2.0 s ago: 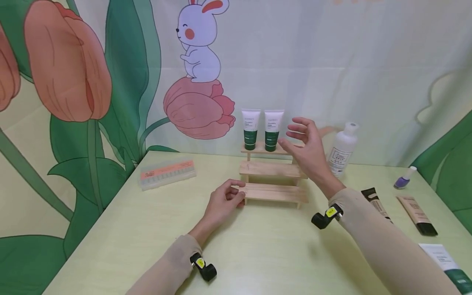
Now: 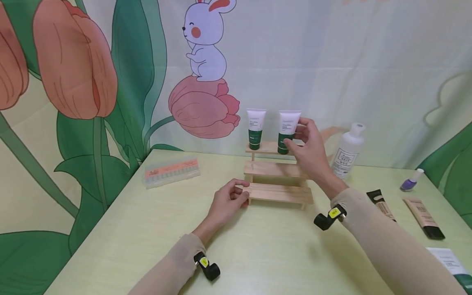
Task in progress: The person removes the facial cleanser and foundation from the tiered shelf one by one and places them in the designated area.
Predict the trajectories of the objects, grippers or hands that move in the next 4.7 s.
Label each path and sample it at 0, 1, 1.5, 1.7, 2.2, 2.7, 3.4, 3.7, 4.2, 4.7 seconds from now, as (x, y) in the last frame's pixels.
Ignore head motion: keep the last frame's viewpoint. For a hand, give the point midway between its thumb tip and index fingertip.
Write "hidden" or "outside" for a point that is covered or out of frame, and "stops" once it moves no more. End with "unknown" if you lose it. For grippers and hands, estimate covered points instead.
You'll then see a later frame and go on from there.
white and green facial cleanser tube: (287, 132) (336, 137) (378, 152) (398, 159) (422, 185) (425, 215) (429, 251) (429, 263) (421, 266) (415, 268)
right hand: (285, 131) (328, 136) (365, 151) (385, 159) (409, 180) (412, 206) (415, 232) (415, 245) (409, 250) (402, 250)

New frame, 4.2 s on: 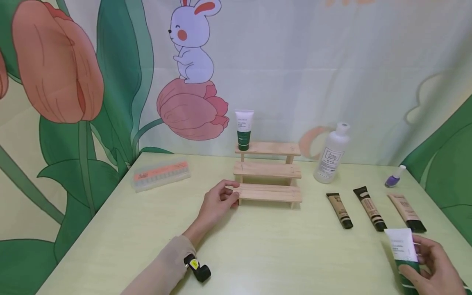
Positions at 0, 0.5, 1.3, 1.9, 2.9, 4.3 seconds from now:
white and green facial cleanser tube: (404, 259) (399, 261) (395, 263) (396, 259) stops
right hand: (394, 243) (387, 244) (392, 240) (399, 229) (315, 154) (257, 127)

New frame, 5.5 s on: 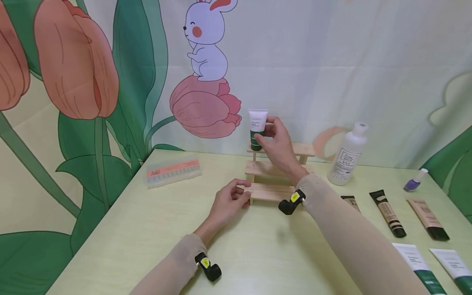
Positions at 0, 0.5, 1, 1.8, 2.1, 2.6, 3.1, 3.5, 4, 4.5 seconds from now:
white and green facial cleanser tube: (257, 130) (261, 130) (270, 140) (308, 150) (332, 150) (372, 156) (383, 183) (386, 210) (381, 235) (379, 239)
right hand: (256, 130) (259, 129) (268, 139) (302, 149) (325, 148) (360, 155) (371, 179) (372, 203) (369, 223) (366, 224)

